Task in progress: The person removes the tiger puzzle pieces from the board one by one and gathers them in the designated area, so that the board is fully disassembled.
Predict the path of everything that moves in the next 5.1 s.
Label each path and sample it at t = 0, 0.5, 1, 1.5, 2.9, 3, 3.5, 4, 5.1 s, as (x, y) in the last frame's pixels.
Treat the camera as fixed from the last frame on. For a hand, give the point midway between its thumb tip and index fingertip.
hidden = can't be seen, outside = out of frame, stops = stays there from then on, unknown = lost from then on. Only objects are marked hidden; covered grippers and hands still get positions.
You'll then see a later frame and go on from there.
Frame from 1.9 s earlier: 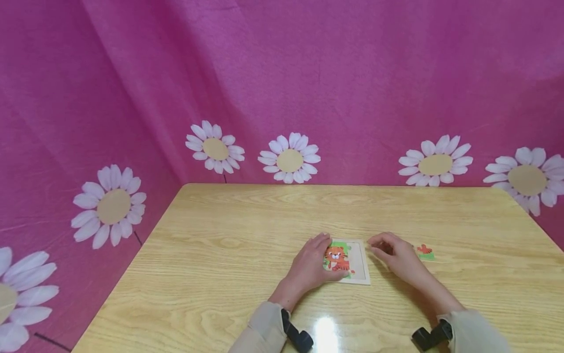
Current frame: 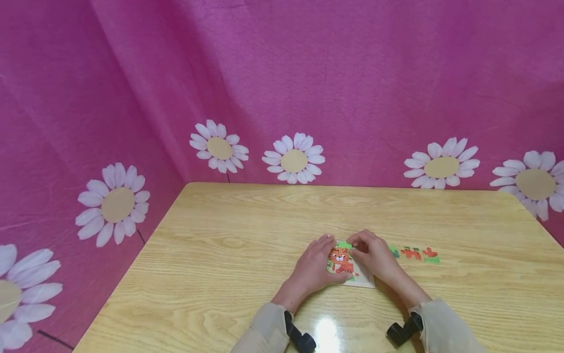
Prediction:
green puzzle piece with orange tiger ear: (344, 247) (343, 247) (344, 247) (349, 250) (377, 259) (379, 260) (388, 263) (394, 266) (395, 268)
right hand: (350, 243) (351, 242) (352, 242) (357, 243) (382, 251) (384, 252) (393, 256) (398, 259) (401, 261)

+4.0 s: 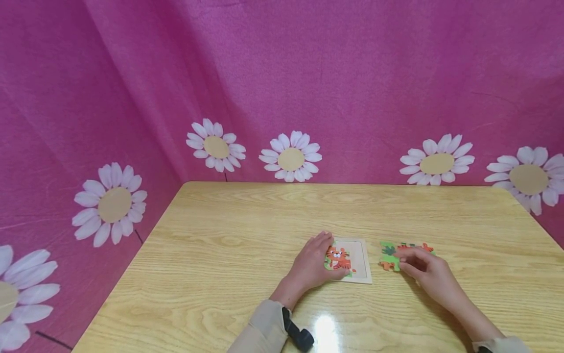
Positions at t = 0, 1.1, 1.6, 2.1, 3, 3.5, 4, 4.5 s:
right hand: (395, 255) (397, 257) (396, 258) (397, 259) (396, 257) (379, 253) (359, 252) (347, 251)

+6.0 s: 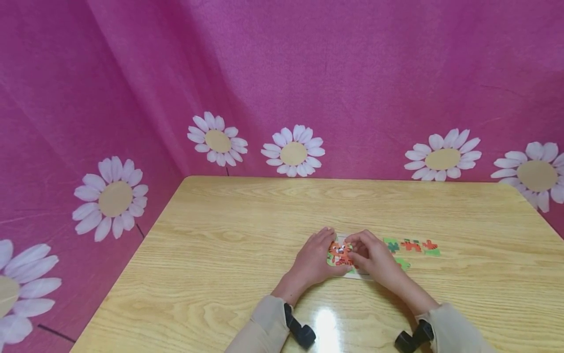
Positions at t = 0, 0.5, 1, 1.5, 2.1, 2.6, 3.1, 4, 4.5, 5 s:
orange tiger face puzzle piece: (345, 252) (345, 252) (346, 252) (354, 253) (364, 255) (379, 255) (392, 257) (412, 262) (420, 263) (421, 263)
right hand: (348, 245) (348, 244) (350, 243) (357, 244) (366, 244) (381, 246) (392, 248) (413, 252) (421, 251) (422, 252)

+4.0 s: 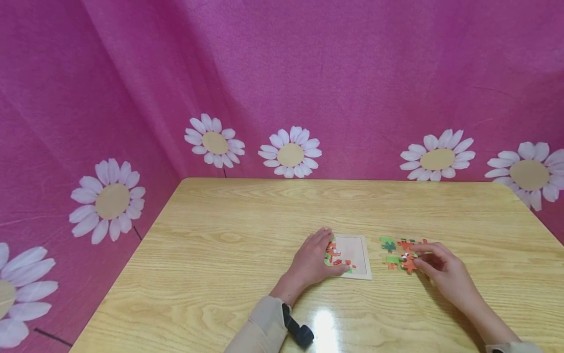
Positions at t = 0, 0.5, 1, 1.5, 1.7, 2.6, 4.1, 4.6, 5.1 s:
right hand: (409, 251) (417, 250) (418, 251) (418, 251) (418, 252) (415, 252) (382, 251) (357, 257) (346, 260)

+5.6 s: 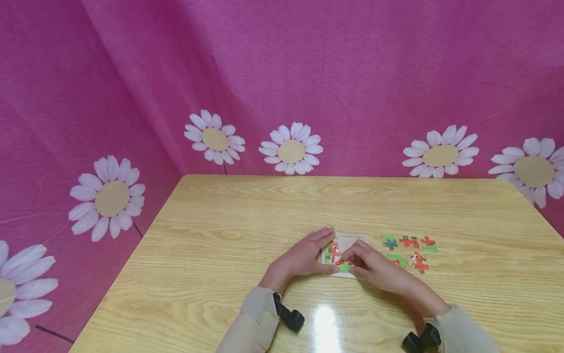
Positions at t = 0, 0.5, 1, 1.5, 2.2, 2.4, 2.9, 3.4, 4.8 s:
green puzzle piece with orange tiger paws: (345, 267) (345, 267) (345, 266) (347, 266) (353, 265) (358, 266) (372, 266) (388, 265) (425, 263)
right hand: (346, 260) (347, 260) (347, 261) (348, 258) (354, 256) (359, 256) (372, 257) (388, 256) (423, 252)

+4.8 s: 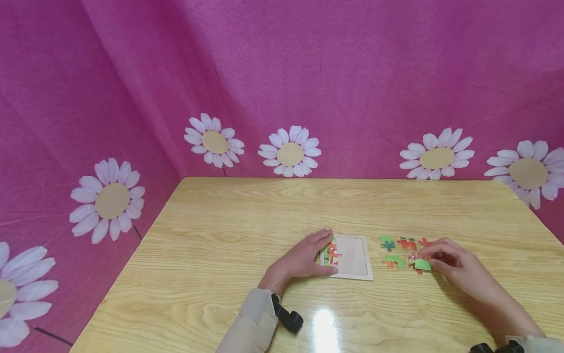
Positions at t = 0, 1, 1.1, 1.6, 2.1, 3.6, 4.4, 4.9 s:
green puzzle piece with orange tiger paws: (422, 264) (439, 264) stops
right hand: (420, 253) (436, 252) (436, 253) (437, 253) (435, 255) (382, 250) (351, 242) (336, 239)

